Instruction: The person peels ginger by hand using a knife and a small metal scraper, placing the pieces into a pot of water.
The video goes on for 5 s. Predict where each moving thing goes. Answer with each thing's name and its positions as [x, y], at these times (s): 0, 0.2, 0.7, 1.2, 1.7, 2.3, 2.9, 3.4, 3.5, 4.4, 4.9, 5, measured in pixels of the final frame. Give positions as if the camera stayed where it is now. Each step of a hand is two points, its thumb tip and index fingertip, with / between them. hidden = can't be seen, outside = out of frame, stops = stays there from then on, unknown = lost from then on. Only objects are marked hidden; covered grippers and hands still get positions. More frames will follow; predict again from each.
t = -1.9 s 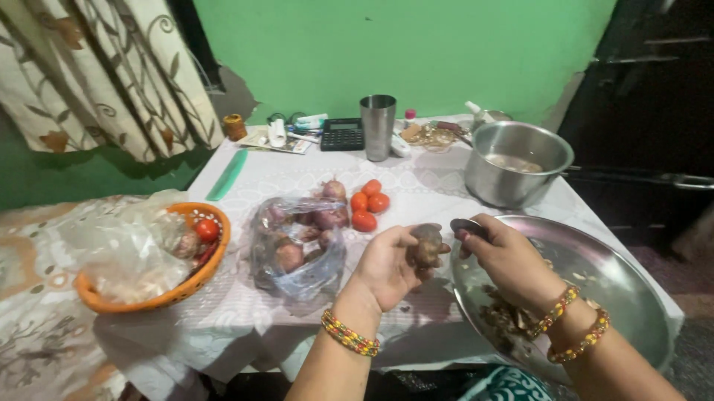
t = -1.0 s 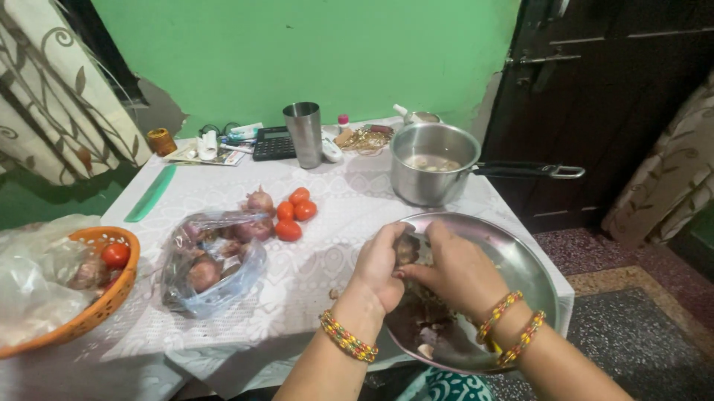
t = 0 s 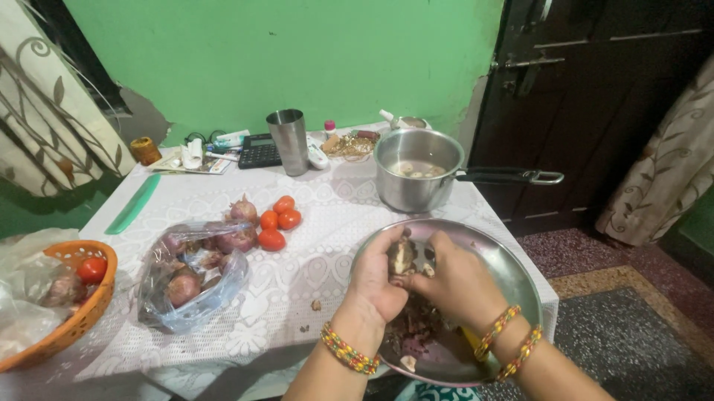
knobby brown ginger piece: [402, 256] [399, 257] [399, 264] [399, 266] [393, 252] [396, 256] [396, 252] [397, 258] [400, 256] [395, 256] [379, 248] [373, 251]
small round metal scraper: [425, 256] [421, 263] [413, 260] [414, 261] [399, 272] [416, 256] [406, 273] [412, 264] [406, 275] [409, 265] [440, 251] [446, 249]
left hand: [398, 228]/[404, 231] [394, 229]/[402, 232] [396, 234]/[403, 238] [397, 236]/[404, 237] [385, 233]/[396, 235] [389, 224]/[400, 229] [384, 228]/[402, 236] [391, 228]/[406, 235] [389, 232]/[406, 240] [390, 232]/[399, 235] [361, 226]/[377, 230] [351, 224]/[368, 228]
right hand: [400, 282]/[432, 254] [406, 278]/[434, 257] [411, 283]/[429, 255] [410, 285]/[427, 251] [409, 281]/[417, 271] [399, 278]/[427, 251] [408, 283]/[410, 259] [403, 281]/[429, 269] [405, 286]/[416, 264] [401, 282]/[423, 266] [432, 273]/[432, 253] [444, 262]/[450, 248]

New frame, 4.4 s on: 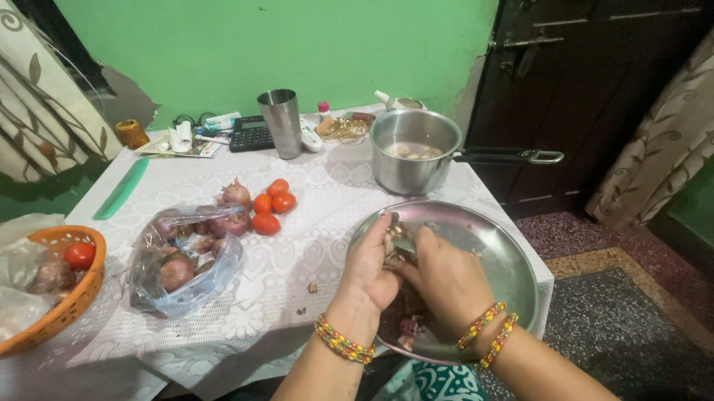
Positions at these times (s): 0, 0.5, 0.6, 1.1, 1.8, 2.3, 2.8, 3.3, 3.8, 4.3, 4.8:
knobby brown ginger piece: [392, 238] [376, 231] [369, 233] [386, 241] [395, 243] [386, 238] [391, 235] [392, 235] [396, 235] [397, 230] [397, 236]
small round metal scraper: [406, 247] [437, 233] [443, 230] [439, 232] [412, 243] [392, 262] [398, 252] [407, 242] [407, 248] [406, 249] [417, 245]
left hand: [387, 213]/[396, 217] [356, 208]/[374, 212] [347, 206]/[364, 210] [373, 214]/[383, 218] [386, 216]/[396, 219] [367, 217]/[388, 218] [379, 215]/[390, 215] [380, 215]/[396, 212] [387, 217]/[394, 215] [384, 213]/[398, 216] [392, 216]/[407, 219]
right hand: [398, 264]/[420, 247] [429, 255]/[429, 235] [441, 244]/[448, 230] [443, 244]/[450, 233] [393, 264]/[422, 243] [405, 273]/[402, 255] [395, 264]/[409, 235] [397, 261]/[416, 231] [410, 258]/[416, 239] [417, 258]/[412, 239] [414, 262]/[424, 239]

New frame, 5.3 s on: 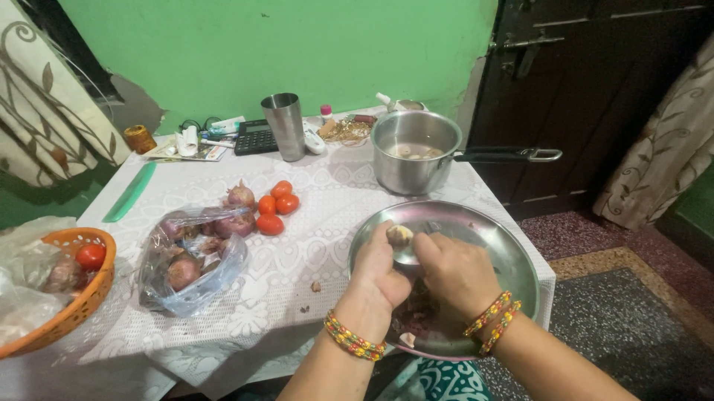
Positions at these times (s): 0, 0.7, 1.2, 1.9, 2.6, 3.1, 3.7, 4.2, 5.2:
knobby brown ginger piece: [399, 236] [404, 229] hidden hidden [402, 232] [395, 239] [395, 242] [392, 236] [393, 249]
small round metal scraper: [406, 256] [408, 250] [418, 234] [418, 240] [419, 244] [428, 230] [415, 237] [402, 253] [412, 242]
left hand: [389, 219]/[399, 226] [393, 217]/[406, 221] [405, 213]/[412, 216] [406, 218]/[410, 227] [379, 211]/[400, 215] [384, 227]/[394, 221] [387, 219]/[401, 217] [381, 218]/[391, 219] [392, 220]/[395, 218]
right hand: [427, 259]/[425, 251] [429, 252]/[428, 249] [421, 258]/[435, 236] [423, 265]/[436, 241] [430, 250]/[428, 237] [438, 243]/[438, 226] [397, 263]/[418, 229] [396, 263]/[408, 246] [403, 262]/[419, 228]

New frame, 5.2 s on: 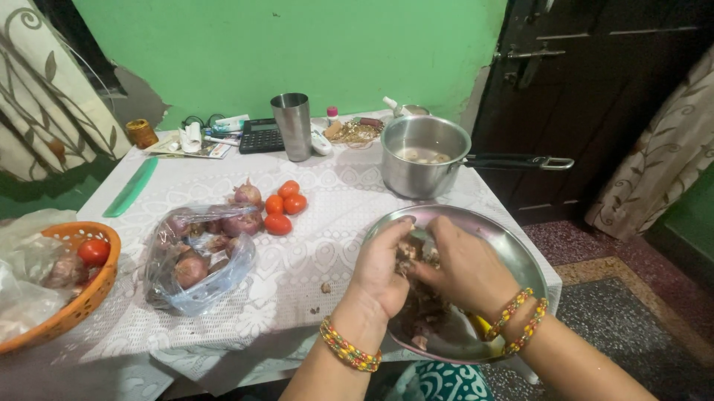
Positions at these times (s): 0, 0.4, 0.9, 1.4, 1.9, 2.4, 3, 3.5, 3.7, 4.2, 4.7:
knobby brown ginger piece: [406, 252] [407, 241] [410, 250] [407, 243] [405, 252] [402, 242] [407, 248] [405, 244] [403, 244] [405, 243] [398, 239]
small round metal scraper: [425, 245] [409, 268] [430, 246] [410, 264] [427, 245] [408, 258] [420, 245] [407, 268] [421, 255] stops
left hand: [406, 223]/[409, 220] [399, 222]/[407, 222] [407, 220]/[419, 221] [398, 222]/[409, 227] [401, 225]/[411, 225] [391, 222]/[402, 223] [405, 228]/[411, 225] [399, 229]/[410, 233] [397, 228]/[414, 232] [401, 228]/[412, 232] [384, 216]/[405, 227]
right hand: [415, 266]/[432, 232] [423, 275]/[426, 264] [414, 273]/[437, 234] [422, 275]/[425, 258] [408, 274]/[434, 234] [405, 271]/[424, 256] [414, 272]/[436, 246] [428, 269]/[425, 256] [420, 274]/[422, 245] [416, 270]/[429, 250] [416, 268]/[416, 237]

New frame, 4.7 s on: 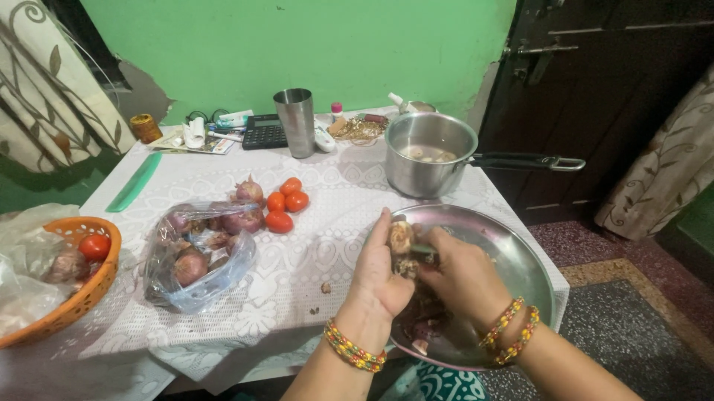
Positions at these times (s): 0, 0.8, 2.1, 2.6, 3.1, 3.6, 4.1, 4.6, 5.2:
knobby brown ginger piece: [400, 238] [404, 242] [405, 242] [403, 243] [403, 245] [405, 251] [403, 240] [409, 236] [417, 243]
small round metal scraper: [422, 252] [412, 270] [422, 249] [408, 266] [412, 264] [429, 248] [417, 263] [423, 253] [424, 264]
left hand: [386, 215]/[408, 225] [396, 219]/[408, 229] [400, 215]/[411, 221] [391, 220]/[407, 225] [394, 218]/[408, 222] [401, 218]/[412, 226] [388, 216]/[405, 222] [401, 220]/[417, 221] [412, 224]/[421, 229]
right hand: [418, 268]/[419, 237] [425, 279]/[424, 260] [411, 270]/[431, 235] [414, 280]/[417, 261] [415, 279]/[427, 260] [414, 274]/[435, 239] [417, 274]/[422, 253] [432, 269]/[440, 249] [438, 275]/[437, 255]

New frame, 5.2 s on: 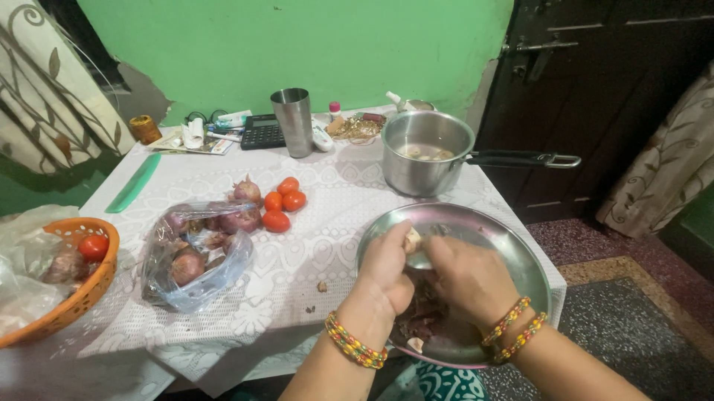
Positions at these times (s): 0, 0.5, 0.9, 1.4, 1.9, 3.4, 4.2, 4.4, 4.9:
small round metal scraper: [418, 261] [422, 255] [420, 253] [422, 242] [430, 258] [437, 236] [426, 239] [420, 249] [424, 245]
right hand: [432, 272]/[431, 251] [432, 267]/[428, 242] [426, 268]/[430, 247] [430, 265]/[441, 243] [443, 261]/[449, 251] [419, 255]/[444, 233] [429, 257]/[442, 236] [438, 253]/[442, 245] [434, 261]/[440, 241]

